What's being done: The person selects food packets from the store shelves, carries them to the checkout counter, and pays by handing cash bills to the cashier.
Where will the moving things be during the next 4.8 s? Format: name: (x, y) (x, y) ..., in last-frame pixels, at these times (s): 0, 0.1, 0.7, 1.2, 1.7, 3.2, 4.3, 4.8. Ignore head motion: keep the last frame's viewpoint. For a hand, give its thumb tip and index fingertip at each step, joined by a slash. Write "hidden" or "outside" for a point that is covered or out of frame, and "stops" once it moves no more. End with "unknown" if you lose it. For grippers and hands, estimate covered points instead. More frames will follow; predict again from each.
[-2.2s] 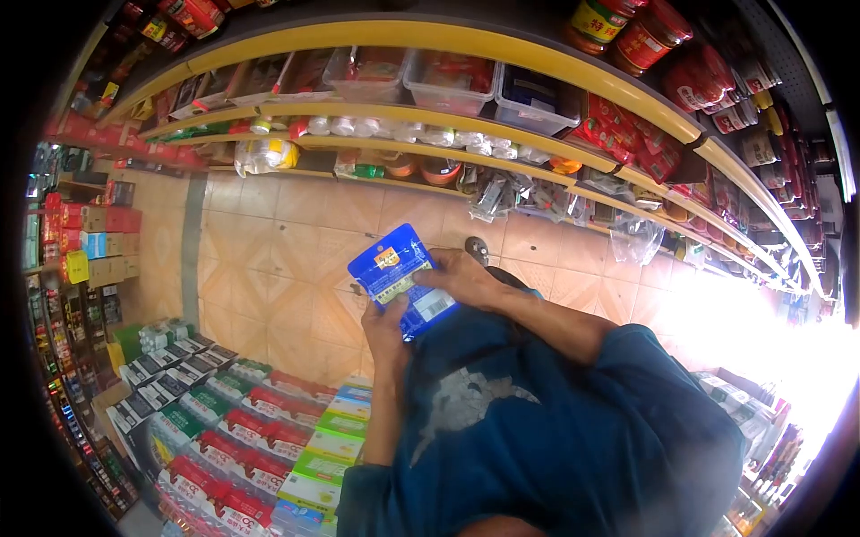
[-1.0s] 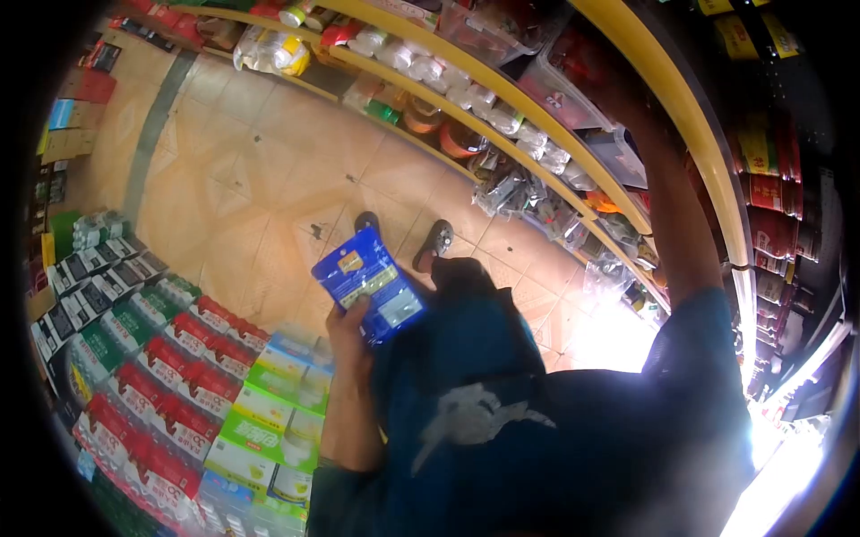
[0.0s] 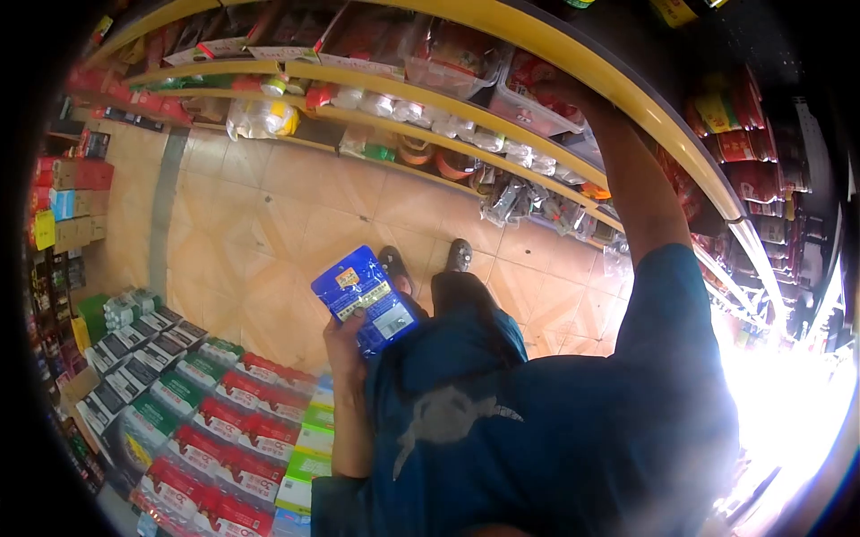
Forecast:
blue food packet: (364, 301) (360, 297) (446, 259) (609, 334) (666, 349) (729, 345) (748, 341) (756, 366)
small red food packet: (540, 81) (539, 84) (570, 263) (596, 342) (654, 356) (724, 347) (745, 342) (754, 367)
left hand: (361, 312)/(361, 300) (358, 311)/(359, 299) (459, 276)/(465, 260) (641, 368)/(642, 352) (686, 379)/(686, 372) (743, 357)/(739, 358) (756, 352)/(753, 351) (763, 372)/(762, 371)
right hand: (539, 64)/(547, 55) (541, 67)/(549, 60) (610, 279)/(606, 265) (626, 369)/(629, 355) (676, 386)/(672, 378) (714, 397)/(710, 397) (742, 384)/(739, 383) (732, 392)/(731, 391)

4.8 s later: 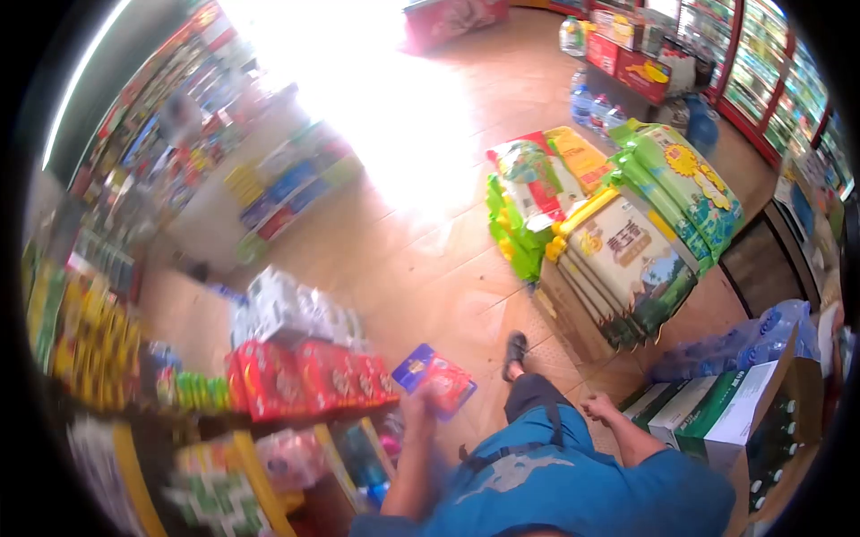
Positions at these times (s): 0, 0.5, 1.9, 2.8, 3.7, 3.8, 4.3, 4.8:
blue food packet: (433, 380) (359, 265) (350, 81) (309, 63) (270, 86) stops
small red food packet: (445, 384) (365, 268) (354, 83) (311, 66) (265, 89) stops
left hand: (428, 384)/(427, 378) (355, 239)/(361, 238) (345, 70)/(344, 72) (307, 53)/(306, 55) (311, 76)/(312, 77) (312, 72)/(313, 73) (314, 63)/(316, 63) (322, 66)/(322, 68)
right hand: (581, 403)/(582, 406) (439, 168)/(444, 169) (406, 64)/(409, 66) (363, 36)/(365, 38) (336, 56)/(339, 57) (330, 57)/(333, 58) (308, 60)/(309, 62) (309, 61)/(311, 63)

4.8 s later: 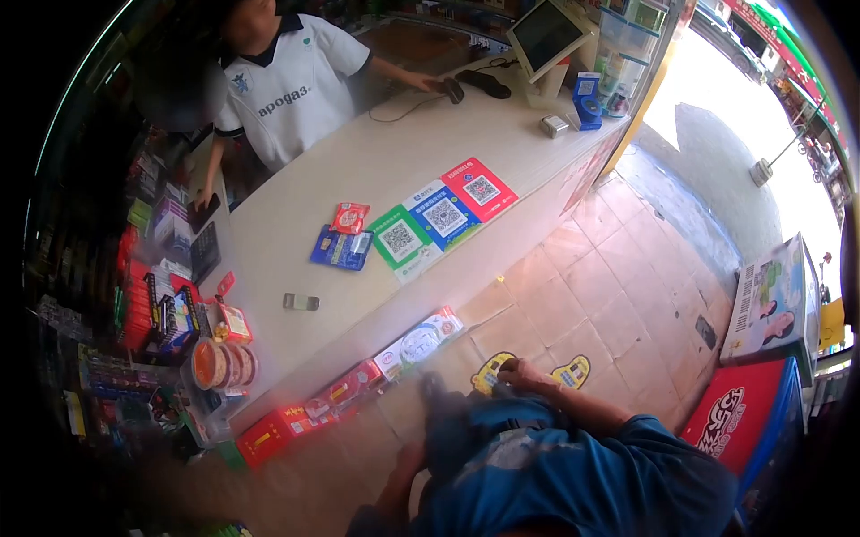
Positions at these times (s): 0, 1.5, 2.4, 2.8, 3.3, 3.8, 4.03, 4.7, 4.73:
green banknote: hidden hidden hidden hidden (416, 404) (421, 368) (422, 371) (398, 354) (397, 352)
left hand: (429, 448)/(426, 444) (458, 405)/(450, 399) (457, 412)/(449, 406) (454, 456)/(447, 450) (423, 411)/(411, 396) (421, 368)/(416, 358) (403, 369)/(404, 359) (370, 360)/(376, 355) (374, 372)/(380, 368)
right hand: (501, 375)/(502, 373) (470, 454)/(472, 451) (448, 435)/(440, 429) (499, 436)/(487, 436) (434, 399)/(425, 394) (431, 363)/(418, 364) (434, 375)/(424, 363) (419, 348)/(416, 357) (422, 346)/(419, 353)

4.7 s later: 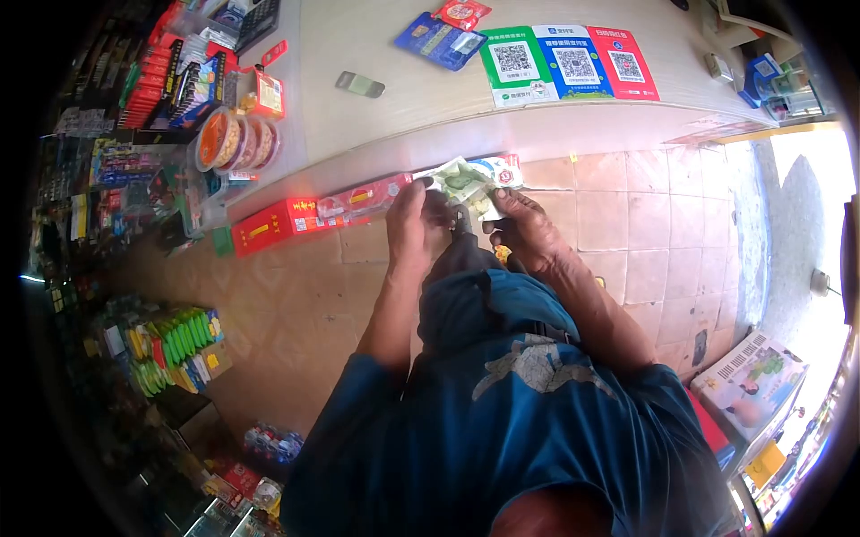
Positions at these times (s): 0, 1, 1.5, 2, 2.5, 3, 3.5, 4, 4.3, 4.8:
green banknote: (464, 185) (582, 279) (559, 317) (582, 297) (454, 189) (470, 160) (490, 119) (458, 126) (454, 116) (455, 102)
folded wad of banknotes: hidden hidden hidden (421, 318) (457, 218) (457, 191) (419, 155) (415, 136) (411, 118) (421, 96)
left hand: (423, 197)/(431, 195) (493, 282)/(497, 263) (484, 272)/(487, 255) (423, 320)/(422, 305) (452, 206)/(459, 194) (454, 181)/(456, 166) (413, 151)/(412, 141) (412, 136)/(412, 126) (417, 120)/(417, 108) (426, 86)/(420, 80)
right hand: (502, 193)/(490, 200) (590, 277)/(582, 272) (566, 327)/(564, 321) (585, 292)/(582, 286) (496, 198)/(484, 195) (500, 139)/(493, 139) (474, 127)/(463, 114) (435, 147)/(439, 130) (431, 136)/(434, 119) (438, 103)/(440, 101)

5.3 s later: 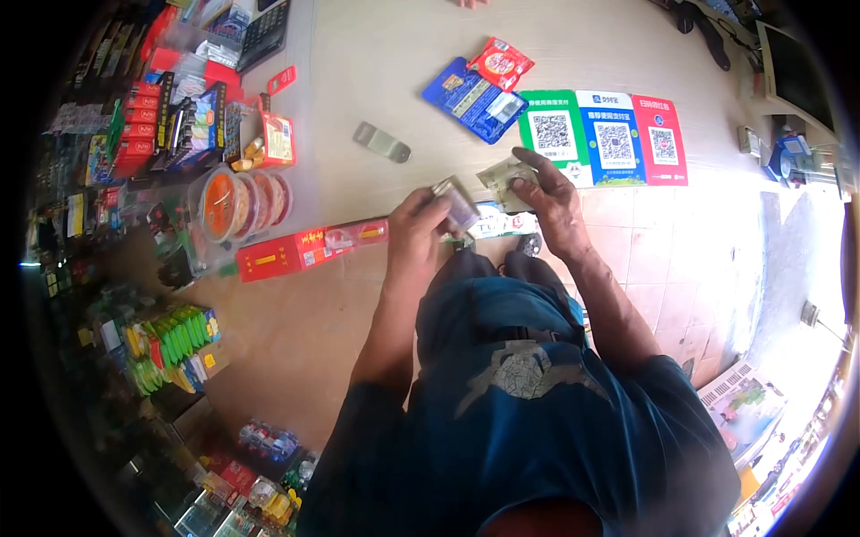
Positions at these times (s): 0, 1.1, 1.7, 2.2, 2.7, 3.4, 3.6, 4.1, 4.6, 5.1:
small red food packet: (500, 63) (500, 63) (500, 63) (500, 63) (500, 63) (500, 63) (500, 63) (500, 63) (489, 61) (475, 83)
green banknote: (508, 180) (534, 22) (534, 22) (534, 22) (534, 22) (534, 22) (534, 22) (534, 22) (534, 22) hidden
green banknote: hidden hidden (460, 244) (539, 42) (561, 48) (561, 48) (561, 48) hidden hidden hidden
green banknote: hidden hidden hidden hidden hidden (505, 192) (510, 194) (544, 44) (541, 43) hidden
folded wad of banknotes: (457, 207) (417, 281) (418, 291) (438, 244) (500, 195) (489, 201) (477, 202) hidden hidden hidden
left hand: (445, 201)/(451, 195) (411, 284)/(412, 278) (409, 293)/(412, 286) (425, 246)/(430, 237) (499, 204)/(500, 199) (505, 199)/(511, 185) (493, 200)/(495, 186) (420, 282)/(425, 282) (431, 322)/(436, 315) (422, 324)/(427, 318)
right hand: (522, 179)/(514, 163) (475, 253)/(482, 241) (462, 247)/(463, 244) (546, 75)/(568, 53) (509, 217)/(510, 199) (526, 203)/(524, 198) (531, 189)/(532, 187) (566, 42)/(575, 42) (478, 79)/(501, 44) (470, 97)/(470, 69)

